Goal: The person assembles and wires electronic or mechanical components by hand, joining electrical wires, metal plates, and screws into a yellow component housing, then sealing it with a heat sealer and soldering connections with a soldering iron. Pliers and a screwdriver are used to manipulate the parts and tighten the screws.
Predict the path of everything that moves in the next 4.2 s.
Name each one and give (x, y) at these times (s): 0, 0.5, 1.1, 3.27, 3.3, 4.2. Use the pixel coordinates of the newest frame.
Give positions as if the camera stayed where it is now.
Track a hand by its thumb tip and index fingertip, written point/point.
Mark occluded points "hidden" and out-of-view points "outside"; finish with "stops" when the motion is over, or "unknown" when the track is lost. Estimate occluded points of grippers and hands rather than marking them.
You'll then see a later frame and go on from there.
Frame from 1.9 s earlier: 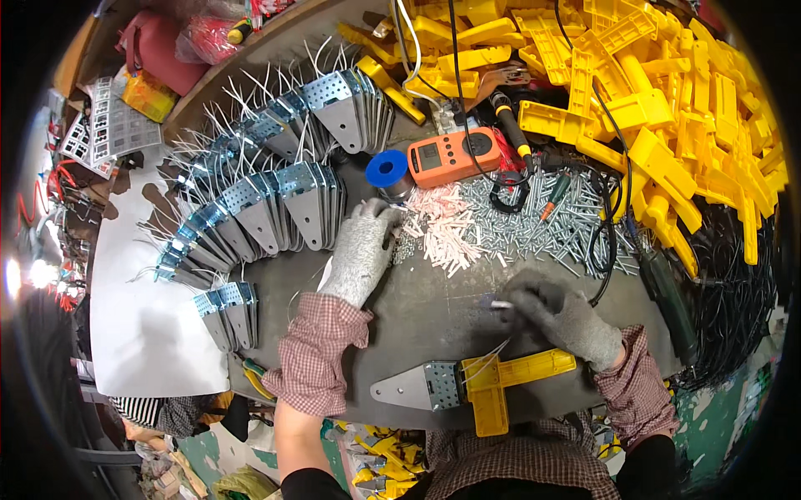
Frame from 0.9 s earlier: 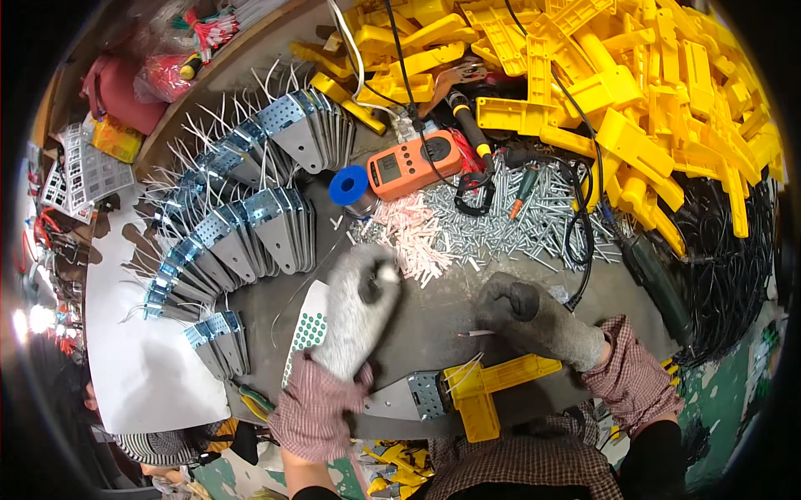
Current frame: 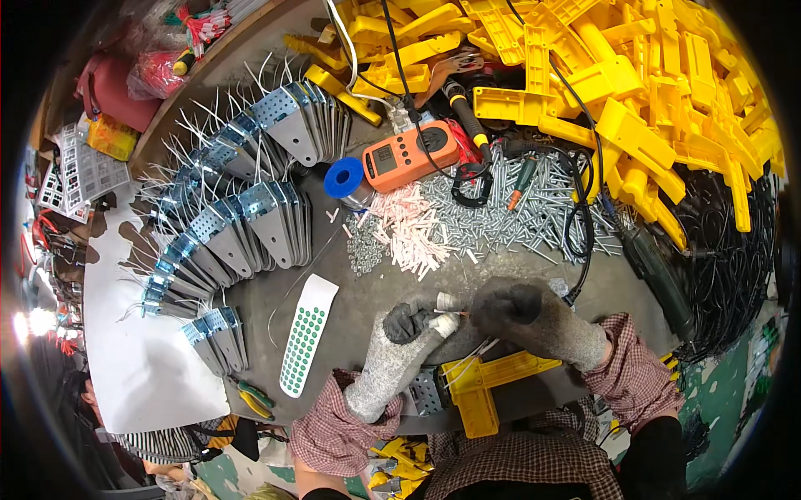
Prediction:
black power cord: (577, 287) (581, 282) (583, 279) (593, 274) (591, 276) (583, 295)
left hand: (451, 323)/(451, 304) (465, 331)/(466, 317) (447, 315)/(445, 293) (468, 340)/(468, 305) (480, 332)/(464, 288) (476, 395)/(473, 379)
right hand: (481, 324)/(475, 320) (492, 330)/(467, 314) (494, 295)/(486, 299) (495, 272)/(491, 277) (495, 272)/(493, 276) (485, 331)/(478, 318)

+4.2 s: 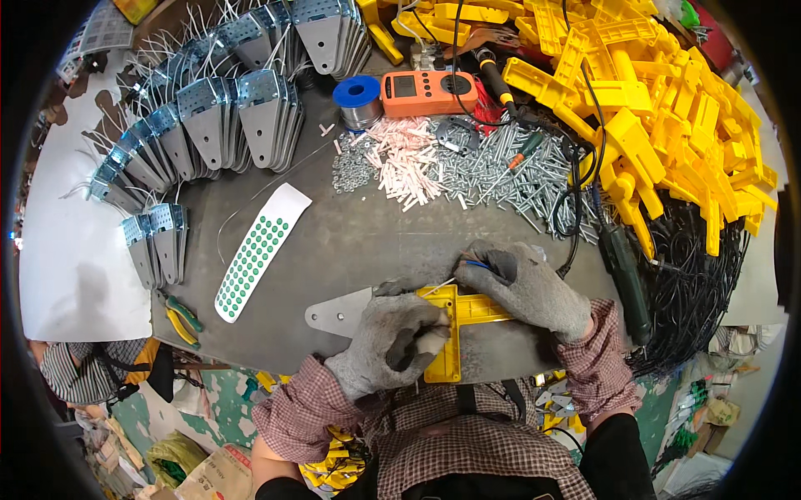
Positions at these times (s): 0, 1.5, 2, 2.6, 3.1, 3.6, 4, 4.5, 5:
black power cord: (569, 261) (563, 258) (555, 263) (550, 260) (564, 258) (567, 260) (572, 268) (575, 265) (566, 262)
left hand: (445, 345)/(444, 327) (457, 286)/(454, 266) (452, 304)/(452, 268) (470, 303)/(460, 239) (442, 292)/(449, 244) (451, 294)/(456, 251) (386, 300)/(403, 271) (445, 345)/(462, 331) (453, 319)/(453, 295)
right hand: (467, 275)/(457, 264) (471, 282)/(471, 266) (468, 289)/(464, 282) (474, 297)/(472, 275) (483, 301)/(475, 284) (481, 304)/(466, 270) (471, 272)/(471, 277) (480, 281)/(465, 265) (484, 324)/(470, 287)

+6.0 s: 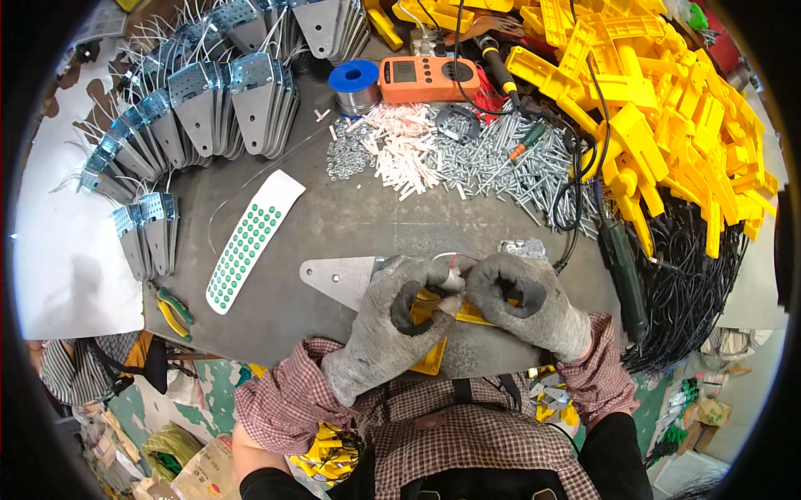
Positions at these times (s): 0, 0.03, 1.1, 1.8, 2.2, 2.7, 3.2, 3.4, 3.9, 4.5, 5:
black power cord: (566, 256) (565, 256) (561, 261) (556, 251) (567, 232) (549, 273) stops
black and yellow soldering iron: (498, 69) (498, 69) (498, 69) (498, 69) (498, 69) (589, 75) (537, 165) (537, 163) (539, 162) (535, 182) (531, 180)
thin solder wire strand: (250, 179) (250, 179) (250, 179) (237, 191) (229, 198) (378, 218) (446, 243) (448, 245) (452, 244) hidden hidden
left hand: (450, 301)/(451, 279) (447, 304)/(453, 284) (456, 306)/(464, 276) (443, 319)/(467, 282) (198, 250)/(214, 229) (393, 250)/(408, 228) (430, 237)/(444, 217) (425, 237)/(439, 217) (438, 237)/(449, 219) (440, 280)/(459, 245) (444, 286)/(466, 252)
right hand: (478, 305)/(467, 277) (477, 305)/(467, 278) (474, 300)/(467, 254) (470, 298)/(455, 264) (484, 256)/(477, 240) (568, 76)/(573, 58) (558, 123)/(538, 139) (558, 121)/(541, 140) (560, 121)/(541, 137) (554, 133)/(529, 147) (552, 129)/(534, 146)

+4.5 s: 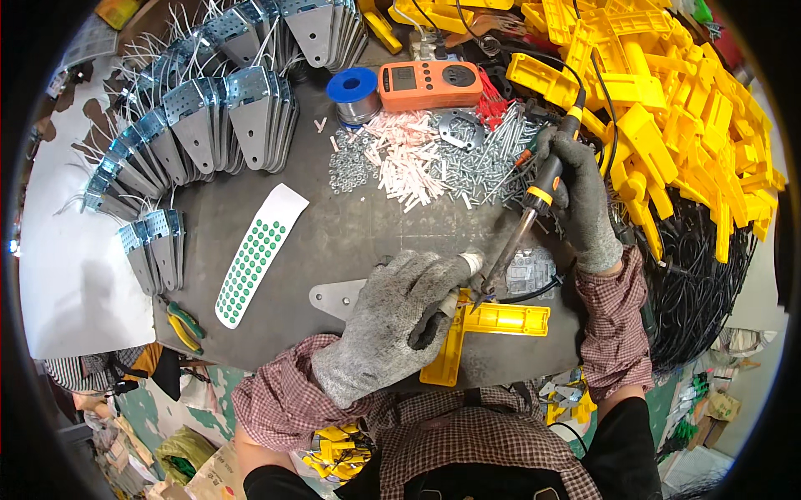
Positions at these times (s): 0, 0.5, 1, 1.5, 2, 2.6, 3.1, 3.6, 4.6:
gray metal heating plate with wires: (340, 300) (340, 300) (340, 300) (340, 300) (340, 300) (350, 298) (371, 290) (363, 286) (358, 284)
black power cord: (556, 282) (556, 282) (556, 282) (556, 282) (572, 239) (573, 252) (578, 246) (577, 252) (552, 306)
black and yellow soldering iron: (542, 190) (537, 189) (583, 165) (509, 70) (489, 67) stops
small white insulating sleeve: hidden hidden hidden hidden hidden (480, 298) (477, 254) (472, 265) (470, 290)
small white insulating sleeve: hidden hidden hidden hidden hidden (477, 304) (467, 323) (456, 341) (456, 341)
left hand: (446, 295)/(465, 260) (451, 300)/(472, 267) (415, 322)/(449, 305) (447, 320)/(462, 285) (513, 325)/(514, 303) (433, 324)/(444, 295) (431, 341)/(456, 314) (425, 347)/(447, 322) (423, 355)/(442, 330)
right hand: (560, 138)/(535, 154) (558, 134)/(540, 152) (608, 126)/(583, 132) (504, 81)/(506, 53) (518, 277)/(514, 244) (504, 309)/(497, 303) (495, 253)/(495, 242) (497, 257)/(498, 256) (520, 194)/(517, 184)

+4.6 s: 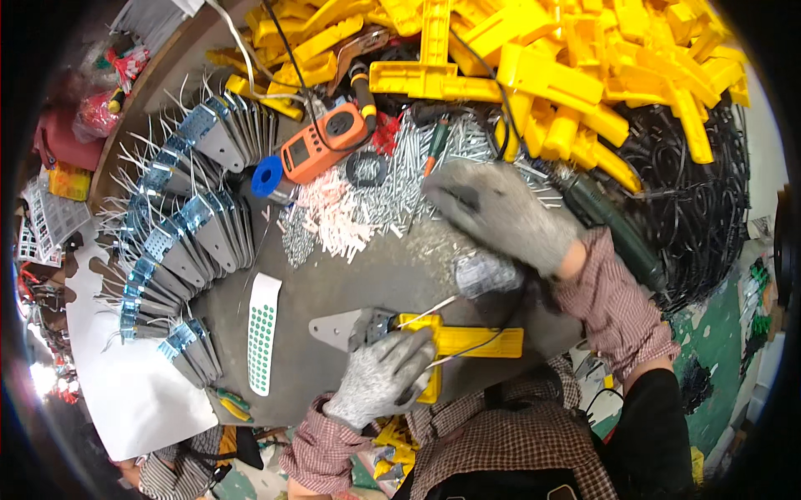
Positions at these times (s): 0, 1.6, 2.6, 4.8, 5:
yellow T-shaped housing base: (438, 341) (388, 340) (404, 323) (408, 317) hidden
gray metal heating plate with wires: (350, 329) (264, 390) (316, 357) (352, 348) (357, 344)
black power cord: (519, 297) (482, 259) (477, 279) (349, 329) (349, 329)
yellow T-shaped housing cover: (429, 77) (429, 77) (429, 77) (515, 272) (403, 328)
left hand: (420, 375)/(426, 349) (379, 334)/(349, 271) (407, 337)/(398, 305) (462, 378)/(442, 352) (448, 393)/(436, 363)
right hand: (440, 203)/(437, 193) (400, 320)/(394, 300) (492, 284)/(464, 266) (474, 268)/(465, 250) (431, 323)/(403, 288)

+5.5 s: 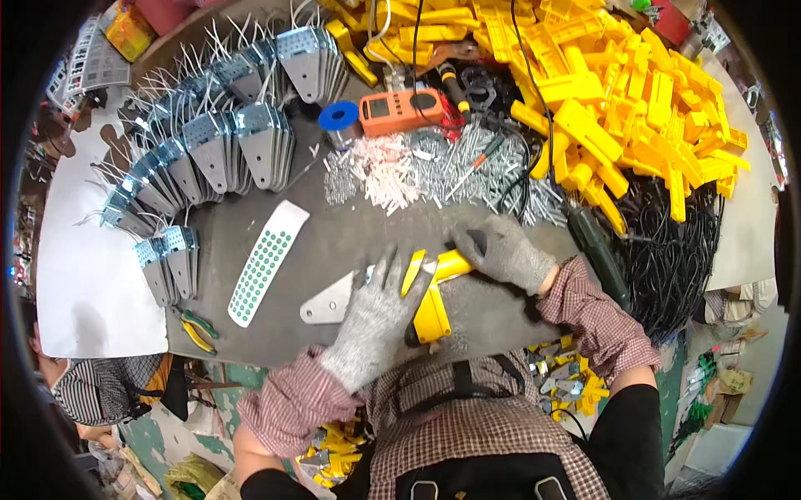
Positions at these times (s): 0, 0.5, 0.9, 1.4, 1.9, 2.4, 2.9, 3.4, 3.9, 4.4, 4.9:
gray metal heating plate with wires: (335, 301) (333, 293) (372, 294) stops
black power cord: (517, 210) (521, 209) (540, 187) stops
left hand: (428, 343)/(429, 259) (426, 344)/(428, 260) (464, 235)/(451, 204) (419, 164)/(417, 156) (425, 174)/(418, 161) (424, 162)/(419, 148) (423, 176)/(423, 168) (408, 352)/(421, 334) (441, 207)/(438, 180) (418, 169)/(410, 162) (453, 217)/(458, 215)
right hand: (459, 245)/(459, 239) (459, 244)/(454, 232) (466, 250)/(468, 235) (458, 181)/(450, 162) (462, 191)/(459, 184) (459, 183)/(458, 171) (450, 177)/(454, 163) (457, 340)/(450, 324) (469, 192)/(464, 182) (459, 171)/(460, 158) (493, 269)/(496, 258)

